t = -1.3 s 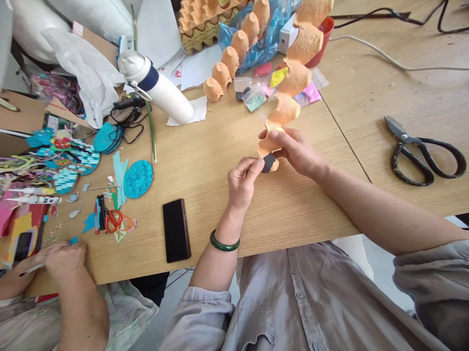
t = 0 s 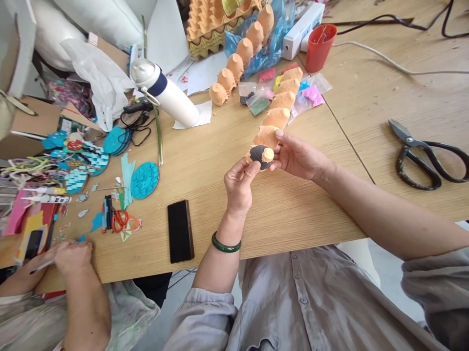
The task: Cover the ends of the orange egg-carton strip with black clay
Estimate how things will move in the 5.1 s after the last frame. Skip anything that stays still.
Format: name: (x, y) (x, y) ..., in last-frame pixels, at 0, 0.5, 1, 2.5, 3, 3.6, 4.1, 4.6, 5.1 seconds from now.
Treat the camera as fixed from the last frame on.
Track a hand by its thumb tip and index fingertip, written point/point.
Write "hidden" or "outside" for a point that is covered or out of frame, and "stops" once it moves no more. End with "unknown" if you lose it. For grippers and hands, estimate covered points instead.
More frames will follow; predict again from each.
orange egg-carton strip: (279, 113) (279, 111) (284, 104) (274, 105) (248, 134) (250, 151) stops
left hand: (258, 161)/(260, 165) (263, 162)/(261, 165) (253, 155)/(256, 169) (258, 151)/(259, 168) (250, 150)/(252, 155) (257, 158)/(254, 165) (207, 146)/(242, 142) (248, 156)/(255, 143) (260, 161)/(262, 157)
right hand: (271, 124)/(260, 143) (271, 125)/(260, 144) (273, 128)/(264, 140) (264, 128)/(265, 148) (256, 165)/(261, 162) (262, 159)/(262, 155) (259, 162)/(252, 155) (254, 162)/(260, 167) (255, 157)/(265, 167)

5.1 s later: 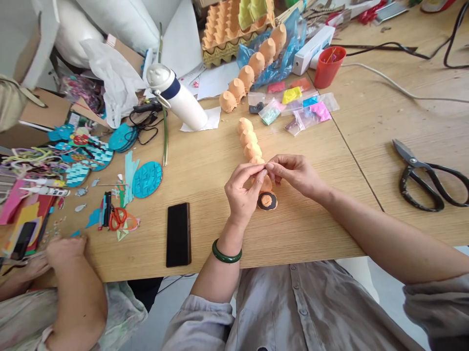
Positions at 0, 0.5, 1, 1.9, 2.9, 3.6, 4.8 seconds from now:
orange egg-carton strip: (254, 158) (254, 158) (254, 158) (254, 158) (254, 158) (254, 158) (255, 148)
small piece of black clay: hidden hidden (265, 168) (265, 169) (267, 163) (274, 163) (270, 163)
left hand: (266, 171)/(268, 167) (267, 171)/(267, 165) (269, 173)/(268, 164) (271, 173)/(268, 166) (250, 165)/(250, 163) (248, 168)/(248, 180) (267, 164)/(258, 182)
right hand: (263, 167)/(271, 177) (266, 164)/(270, 175) (267, 165)/(268, 174) (266, 167)/(269, 176) (267, 165)/(267, 159) (264, 154)/(275, 168) (273, 165)/(273, 167)

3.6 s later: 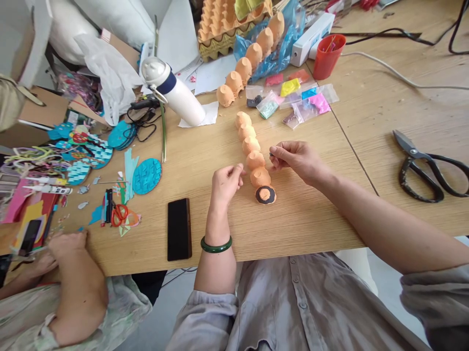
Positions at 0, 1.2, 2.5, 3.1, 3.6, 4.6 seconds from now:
orange egg-carton strip: (254, 154) (252, 141) (256, 134) (267, 133) (267, 137) (270, 144)
small piece of black clay: (272, 156) (268, 156) (274, 170) (278, 175) stops
left hand: (246, 163)/(247, 174) (265, 157)/(256, 176) (269, 163)/(269, 176) (276, 168)/(273, 183) (281, 171)/(271, 186) (289, 177)/(267, 189)
right hand: (261, 146)/(273, 161) (271, 158)/(270, 160) (268, 140)/(269, 159) (262, 150)/(273, 162) (261, 151)/(275, 163) (265, 156)/(275, 165)

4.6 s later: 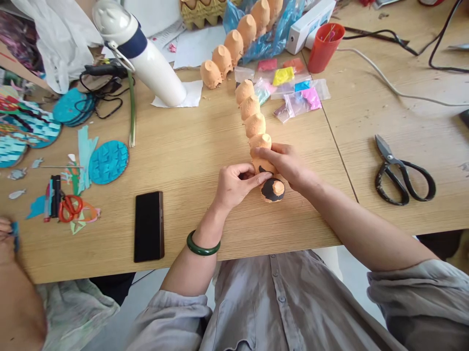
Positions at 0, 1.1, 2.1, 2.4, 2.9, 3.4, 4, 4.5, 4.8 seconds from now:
orange egg-carton strip: (259, 137) (255, 122) (235, 122) (239, 122) (241, 127) (228, 116) (242, 116) (238, 122) (240, 122)
small piece of black clay: (264, 171) (264, 174) (253, 156) (255, 158) (252, 158) (246, 153) (251, 155) (249, 166) (249, 163)
left hand: (276, 175)/(253, 185) (264, 164)/(256, 182) (251, 154)/(245, 174) (255, 157)/(249, 174) (247, 154)/(238, 177) (239, 149)/(238, 171) (247, 164)/(221, 126) (252, 176)/(236, 125) (249, 171)/(240, 126)
right hand: (252, 150)/(262, 160) (250, 143)/(258, 156) (255, 163)/(243, 132) (261, 168)/(245, 137) (256, 162)/(245, 124) (261, 139)/(253, 149) (263, 152)/(268, 156) (257, 163)/(262, 166) (254, 161)/(263, 167)

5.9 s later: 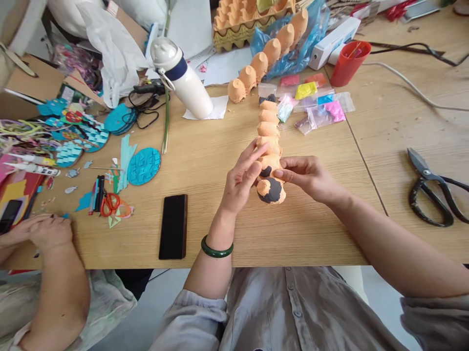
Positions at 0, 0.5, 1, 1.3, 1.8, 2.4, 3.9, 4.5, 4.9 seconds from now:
orange egg-carton strip: (269, 143) (259, 143) (255, 143) (255, 144) (258, 145) (261, 148) (270, 150) (267, 150) (261, 139)
small piece of black clay: (266, 172) (277, 179) (275, 180) (273, 181) (272, 179) (270, 180) (269, 178) (266, 176) (264, 174)
left hand: (261, 165)/(269, 144) (274, 191)/(274, 153) (275, 190)/(275, 160) (277, 187)/(273, 165) (273, 184)/(276, 155) (274, 179)/(275, 153) (272, 182)/(272, 154) (273, 175)/(268, 165) (243, 157)/(256, 141)
right hand: (273, 174)/(282, 183) (288, 177)/(287, 181) (283, 181)/(282, 184) (278, 182)/(277, 186) (279, 182)/(279, 185) (275, 183)/(282, 188) (275, 178)/(286, 188) (267, 180)/(278, 191) (275, 177)/(273, 182)

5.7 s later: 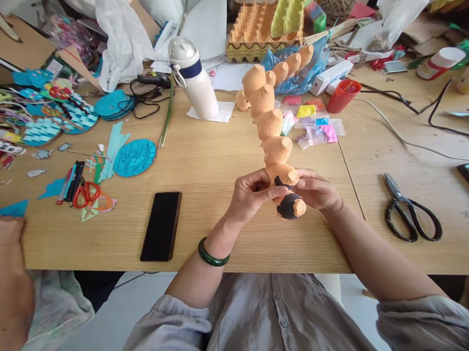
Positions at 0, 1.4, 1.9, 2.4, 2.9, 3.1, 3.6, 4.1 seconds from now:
orange egg-carton strip: (273, 137) (276, 155) stops
small piece of black clay: (281, 182) (274, 180) (270, 184) stops
small piece of black clay: hidden hidden hidden (263, 181) (279, 175) (280, 175) (280, 175) (278, 168)
left hand: (290, 188)/(270, 193) (265, 165)/(262, 185) (245, 153)/(253, 172) (243, 151)/(275, 156) (271, 165)/(275, 166) (281, 172)/(276, 183) (281, 172)/(275, 185) (258, 169)/(257, 178)
right hand: (296, 180)/(286, 184) (274, 170)/(270, 180) (282, 168)/(278, 173) (270, 186)/(266, 172) (278, 177)/(274, 175) (276, 177)/(275, 176) (275, 178)/(275, 179) (277, 168)/(279, 171)

